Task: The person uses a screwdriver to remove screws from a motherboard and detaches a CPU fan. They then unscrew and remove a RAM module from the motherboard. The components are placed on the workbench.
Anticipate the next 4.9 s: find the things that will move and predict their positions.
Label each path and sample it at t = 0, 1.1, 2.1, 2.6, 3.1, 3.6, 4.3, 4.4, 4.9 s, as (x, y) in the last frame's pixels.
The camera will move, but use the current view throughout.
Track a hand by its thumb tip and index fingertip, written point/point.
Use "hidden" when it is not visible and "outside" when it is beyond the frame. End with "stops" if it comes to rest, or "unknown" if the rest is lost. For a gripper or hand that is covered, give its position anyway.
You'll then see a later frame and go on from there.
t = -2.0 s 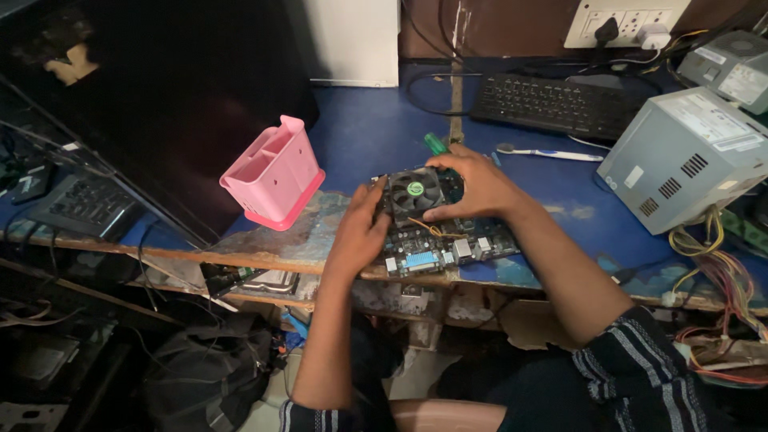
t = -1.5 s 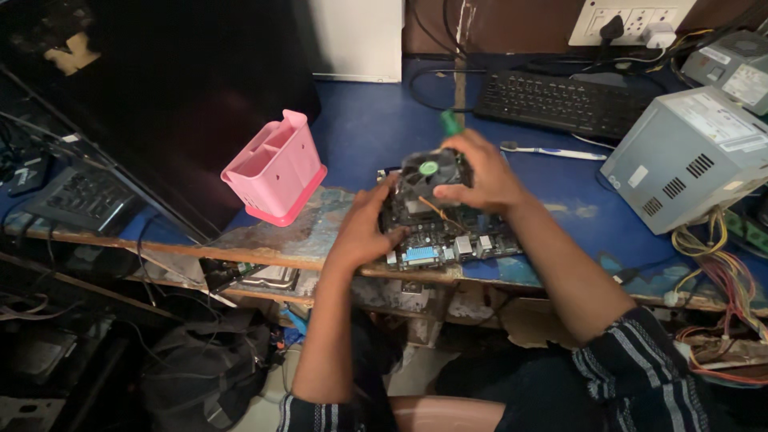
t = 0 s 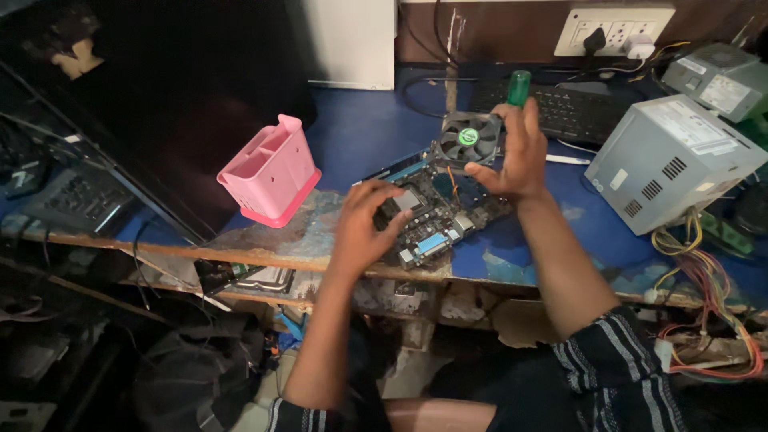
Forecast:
black CPU fan with heatsink: (468, 139) (494, 132) (501, 130) (538, 103) (502, 139) stops
green-handled screwdriver: (517, 96) (552, 93) (556, 93) (600, 85) (576, 110) (526, 87) (480, 115) (473, 120) (488, 110)
motherboard: (432, 210) (431, 196) (425, 191) (449, 200) (427, 196) (419, 195) (419, 208) (420, 209) (435, 211)
left hand: (409, 215)/(398, 192) (468, 207)/(462, 194) (456, 201)/(455, 197) (429, 167)/(420, 163) (370, 158)/(364, 163) (366, 158)/(359, 168) (387, 180)/(378, 177) (390, 185)/(379, 184) (399, 182)/(378, 192)
right hand: (463, 164)/(496, 113) (475, 161)/(522, 104) (487, 153)/(526, 104) (516, 111)/(568, 89) (516, 131)/(563, 118) (501, 121)/(504, 94) (464, 128)/(473, 93) (460, 125)/(469, 89) (467, 125)/(493, 76)

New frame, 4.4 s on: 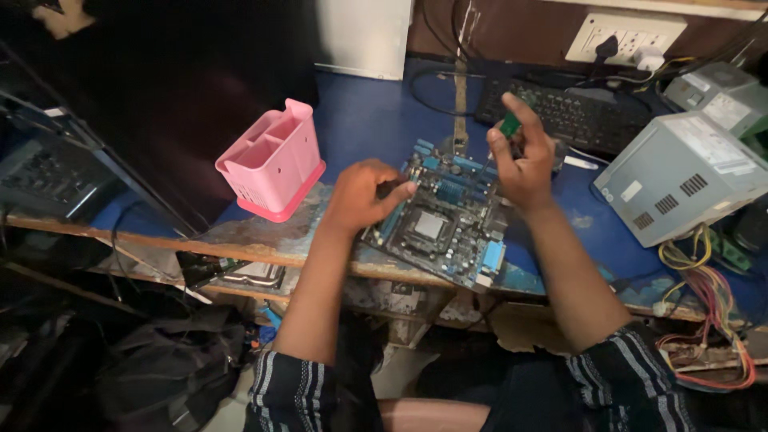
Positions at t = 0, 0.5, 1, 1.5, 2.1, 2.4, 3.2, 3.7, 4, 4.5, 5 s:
green-handled screwdriver: (508, 127) (527, 118) (500, 134) (497, 136) (477, 162) (503, 137) (509, 125) (497, 140) (510, 137) (516, 135) (519, 132)
right hand: (492, 131)/(507, 94) (502, 133)/(538, 83) (482, 144)/(508, 99) (478, 148)/(503, 102) (459, 170)/(469, 137) (482, 139)/(510, 105) (475, 133)/(520, 94) (467, 154)/(514, 120) (492, 138)/(524, 115) (496, 127)/(530, 110) (499, 125)/(539, 109)

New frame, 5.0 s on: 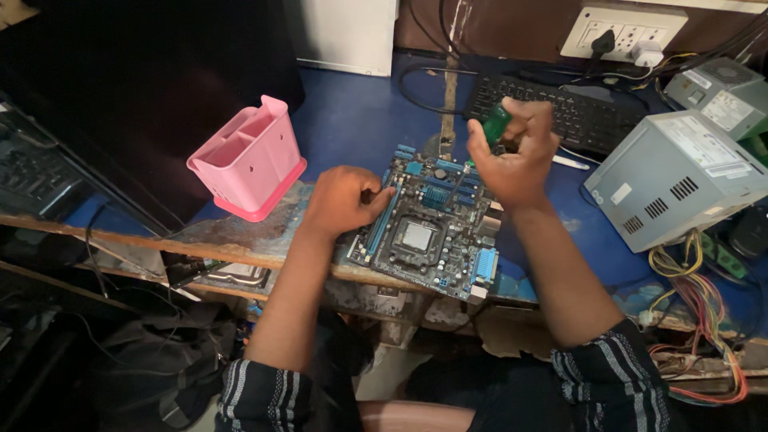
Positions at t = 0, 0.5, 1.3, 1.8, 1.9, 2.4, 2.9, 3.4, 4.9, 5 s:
green-handled screwdriver: (492, 130) (484, 143) (483, 143) (466, 139) (471, 136) (483, 134) (464, 136) (507, 118) (446, 142) (446, 142)
left hand: (392, 193)/(362, 199) (392, 192)/(364, 199) (392, 192)/(363, 200) (391, 191)/(370, 196) (397, 187)/(380, 188) (456, 192)/(464, 188) (458, 199)/(439, 193) (447, 204)/(445, 194) (349, 200)/(355, 181) (349, 199)/(355, 181)
right hand: (472, 123)/(511, 106) (462, 139)/(502, 118) (461, 138)/(500, 119) (447, 151)/(475, 115) (457, 143)/(470, 110) (467, 141)/(475, 97) (449, 153)/(467, 101) (497, 114)/(537, 71) (435, 157)/(454, 112) (434, 155)/(454, 109)

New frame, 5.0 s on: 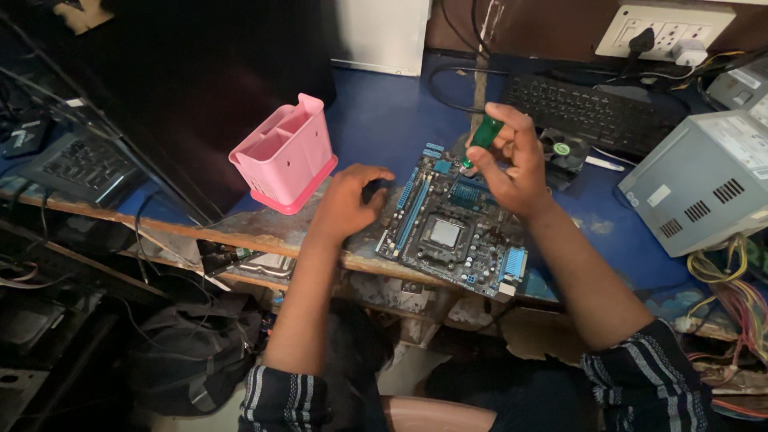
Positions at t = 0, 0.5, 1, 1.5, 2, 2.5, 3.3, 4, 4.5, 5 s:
green-handled screwdriver: (482, 138) (474, 136) (467, 133) (469, 116) (480, 115) (459, 129) (469, 136) (461, 128) (457, 127) (426, 136)
left hand: (383, 194)/(389, 176) (383, 195)/(391, 178) (379, 195)/(386, 178) (402, 201)/(396, 179) (405, 206)/(399, 183) (406, 206)/(400, 183) (405, 200)/(400, 175) (448, 183)/(448, 179) (450, 183)/(457, 179) (448, 179)/(454, 181)
right hand: (470, 151)/(492, 106) (459, 150)/(475, 105) (444, 147)/(464, 98) (451, 127)/(472, 78) (464, 116)/(487, 71) (438, 148)/(457, 96) (462, 126)/(470, 101) (448, 143)/(462, 101) (440, 150)/(482, 78) (432, 164)/(468, 86)

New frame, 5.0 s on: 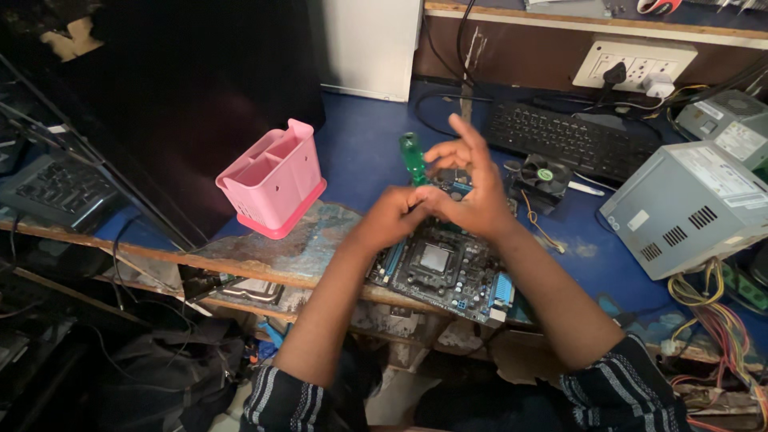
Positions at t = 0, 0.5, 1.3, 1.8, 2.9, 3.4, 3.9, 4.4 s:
green-handled screwdriver: (415, 166) (447, 160) (437, 158) (424, 164) (506, 128) (500, 129) (427, 185) (424, 206)
left hand: (437, 207)/(443, 208) (437, 210)/(445, 204) (437, 211)/(441, 202) (433, 210)/(436, 205) (419, 204)/(417, 199) (387, 196)/(385, 191) (411, 212)/(409, 197) (413, 215)/(408, 197)
right hand: (421, 193)/(456, 119) (427, 184)/(456, 114) (425, 183)/(460, 112) (423, 194)/(441, 129) (474, 147)/(511, 104) (474, 143)/(504, 106) (425, 208)/(428, 139) (412, 234)/(415, 169)

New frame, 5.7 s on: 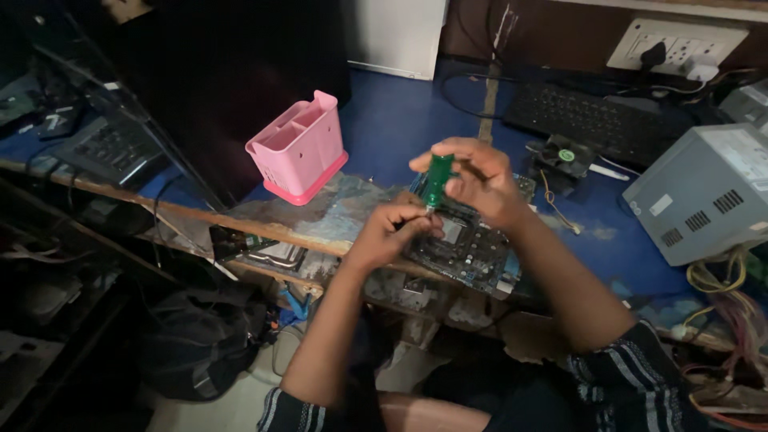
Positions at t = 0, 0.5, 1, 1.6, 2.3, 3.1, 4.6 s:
green-handled screwdriver: (437, 185) (441, 183) (435, 186) (448, 188) (462, 189) (448, 175) (423, 177)
left hand: (431, 223)/(439, 224) (431, 230)/(433, 223) (432, 234)/(430, 221) (434, 238)/(433, 234) (428, 232)/(434, 228) (432, 229)/(433, 232) (434, 227)/(439, 225)
right hand: (447, 184)/(435, 153) (437, 200)/(434, 150) (417, 215)/(435, 128) (418, 214)/(425, 139) (415, 233)/(421, 138) (416, 209)/(423, 140) (411, 210)/(404, 181)

